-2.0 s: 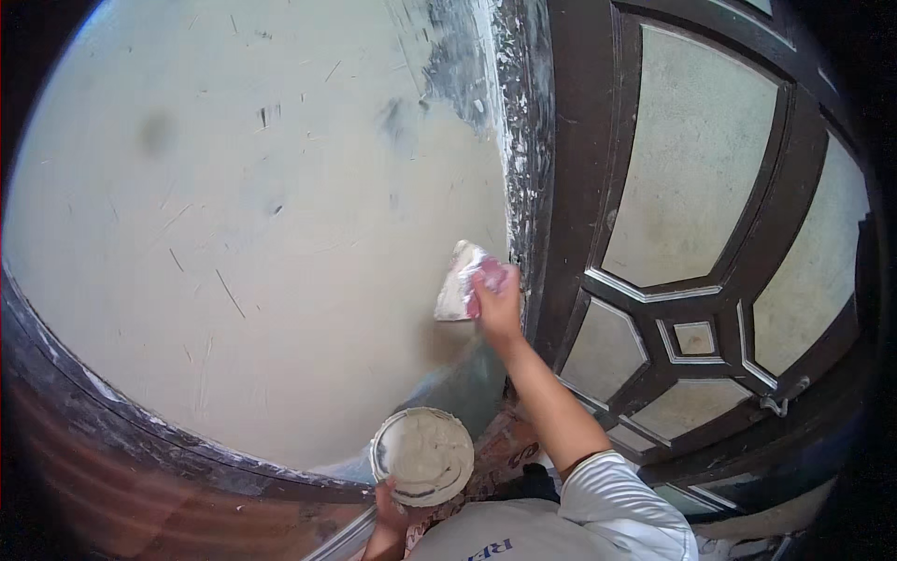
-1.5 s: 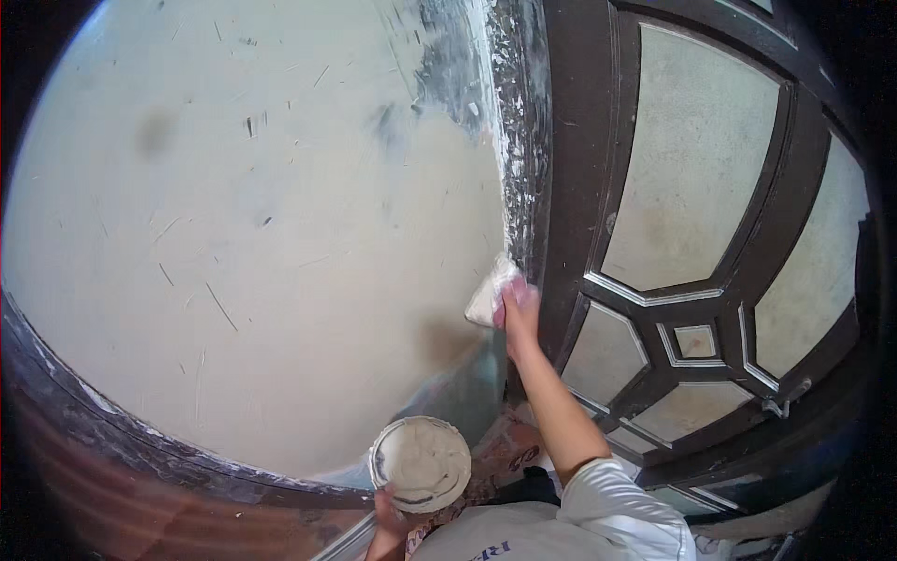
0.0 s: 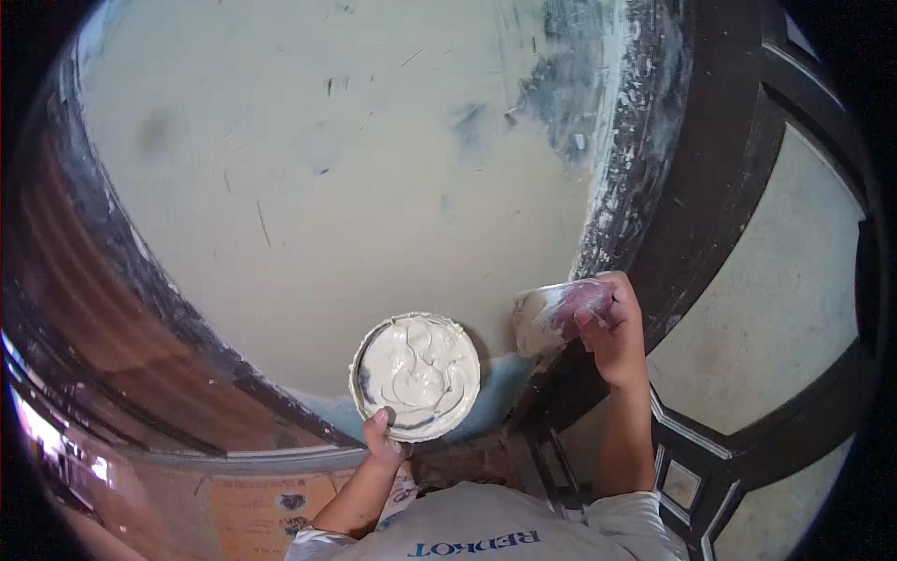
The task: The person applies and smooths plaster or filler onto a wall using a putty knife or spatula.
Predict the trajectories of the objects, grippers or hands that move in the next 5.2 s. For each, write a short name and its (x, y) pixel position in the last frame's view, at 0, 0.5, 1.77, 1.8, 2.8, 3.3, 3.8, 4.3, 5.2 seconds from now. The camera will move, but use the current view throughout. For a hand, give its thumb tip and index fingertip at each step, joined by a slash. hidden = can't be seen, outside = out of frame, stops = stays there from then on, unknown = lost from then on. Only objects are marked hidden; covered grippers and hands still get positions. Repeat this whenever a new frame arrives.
pink putty scraper: (561, 314) (472, 370) (547, 163) (542, 149) (539, 40) (535, 12) outside outside outside
round lid of plaster: (415, 376) (419, 384) (386, 389) (384, 388) (395, 383) (404, 382) (403, 382) (397, 381) (395, 384)
left hand: (379, 411)/(392, 381) (401, 432)/(415, 410) (342, 415)/(363, 383) (343, 414)/(363, 382) (356, 407)/(377, 381) (365, 403)/(386, 374) (364, 402)/(388, 373) (359, 400)/(380, 374) (356, 398)/(379, 374)
right hand: (576, 309)/(585, 289) (501, 360)/(482, 332) (550, 160)/(581, 139) (547, 151)/(576, 128) (539, 40)/(572, 18) (529, 14)/outside outside outside outside

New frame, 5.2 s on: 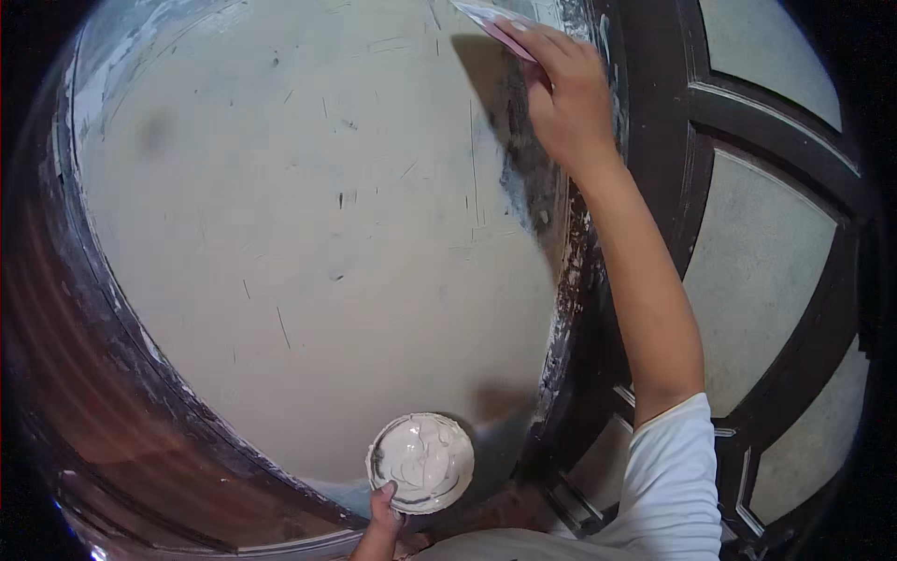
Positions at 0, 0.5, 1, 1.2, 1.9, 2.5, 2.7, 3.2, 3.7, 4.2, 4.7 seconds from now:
pink putty scraper: (500, 27) (526, 365) (529, 380) (528, 389) (536, 389) (490, 428) (458, 451) (458, 432) (488, 386) (558, 102) (475, 53)
round lid of plaster: (421, 463) (414, 465) (445, 448) (447, 444) (445, 455) (438, 457) (424, 461) (406, 463) (401, 463) (399, 457) (412, 454)
left hand: (388, 484)/(399, 459) (377, 485)/(392, 462) (409, 474)/(423, 447) (418, 474)/(427, 443) (419, 493)/(427, 462) (439, 495)/(420, 465) (425, 498)/(408, 470) (397, 503)/(382, 475) (378, 499)/(383, 466) (372, 491)/(382, 459) (373, 484)/(389, 459)
right hand: (539, 85)/(510, 44) (533, 390)/(533, 368) (558, 390)/(552, 370) (543, 406)/(544, 386) (555, 400)/(552, 385) (509, 436)/(504, 417) (488, 462)/(477, 443) (478, 441)/(473, 421) (518, 388)/(506, 369) (587, 144)/(586, 111) (515, 84)/(482, 45)

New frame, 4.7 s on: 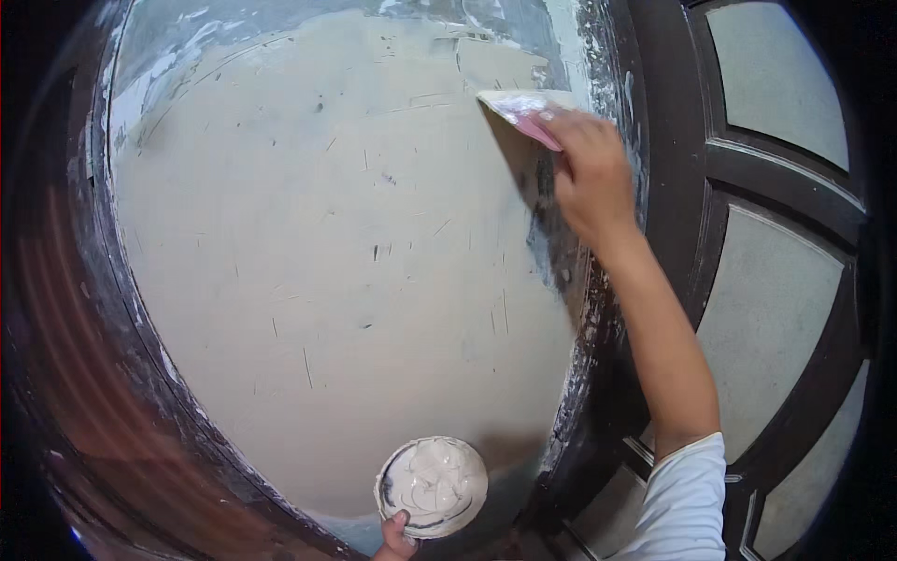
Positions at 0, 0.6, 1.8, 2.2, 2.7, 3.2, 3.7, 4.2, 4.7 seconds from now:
pink putty scraper: (526, 114) (532, 96) (496, 94) (510, 405) (533, 428) (518, 453) (535, 428) (536, 436) (518, 449)
round lid of plaster: (432, 487) (439, 493) (436, 507) (413, 508) (434, 487) (437, 485) (449, 489) (470, 490) (448, 487)
left hand: (393, 515)/(407, 492) (403, 512)/(417, 492) (398, 523)/(415, 512) (376, 528)/(391, 503) (393, 507)/(413, 483) (399, 508)/(416, 483) (419, 514)/(428, 486) (440, 514)/(449, 483) (424, 525)/(427, 499)
right hand: (558, 145)/(533, 107) (562, 135)/(535, 93) (529, 152)/(502, 105) (504, 423)/(504, 406) (550, 445)/(548, 419) (527, 465)/(522, 445) (551, 445)/(543, 428) (562, 450)/(545, 437) (543, 467)/(530, 448)

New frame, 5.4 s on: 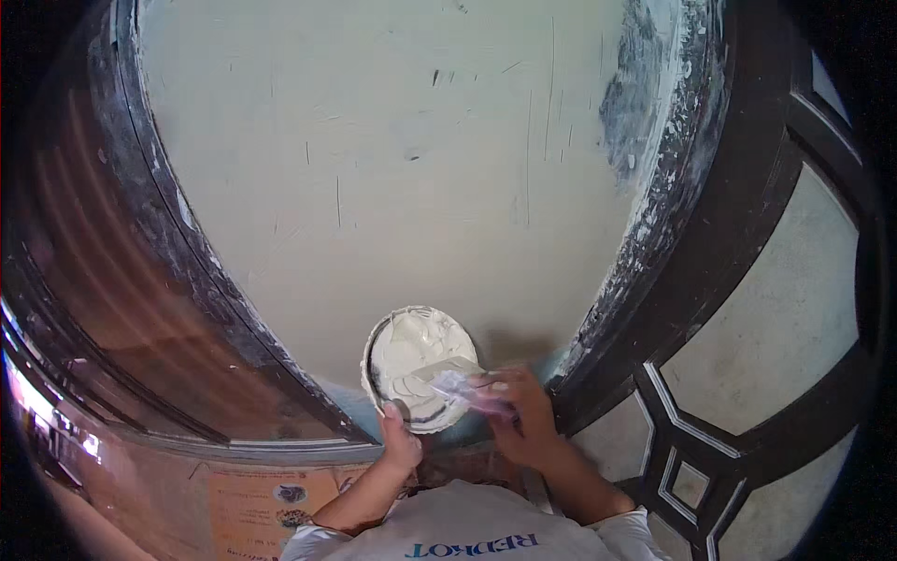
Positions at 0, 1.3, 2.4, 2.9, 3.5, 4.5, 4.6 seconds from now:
pink putty scraper: (460, 384) (537, 376) outside outside (605, 136) (573, 332) (570, 335)
round lid of plaster: (419, 369) (429, 366) (436, 368) (443, 369) (439, 373) (474, 357) (478, 359)
left hand: (377, 402)/(402, 370) (371, 377)/(407, 349) (378, 386)/(411, 357) (387, 377)/(420, 358) (389, 378)/(423, 362) (415, 365)/(447, 342) unknown
right hand: (485, 410)/(480, 392) (556, 380)/(551, 377) (650, 27)/outside (642, 35)/outside (613, 184)/(601, 138) (583, 355)/(586, 331) (581, 356)/(584, 334)

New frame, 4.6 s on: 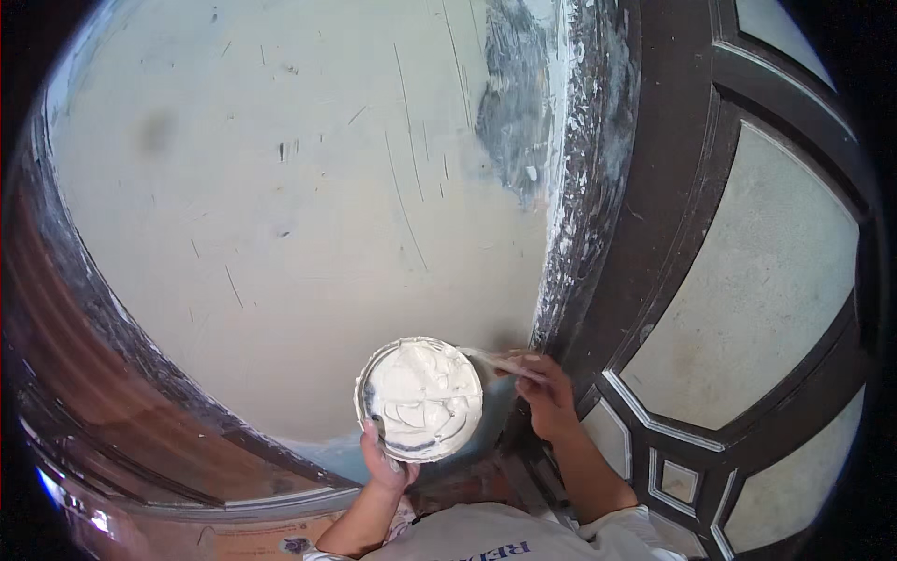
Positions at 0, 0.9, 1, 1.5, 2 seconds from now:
pink putty scraper: (502, 365) (526, 345) (541, 339) (548, 354) (549, 377)
round lid of plaster: (419, 399) (453, 409) (454, 410) (464, 410) (453, 403)
right hand: (519, 383)/(515, 362) (544, 362)/(536, 352) (557, 356)/(549, 344) (570, 366)/(561, 356) (562, 382)/(560, 373)

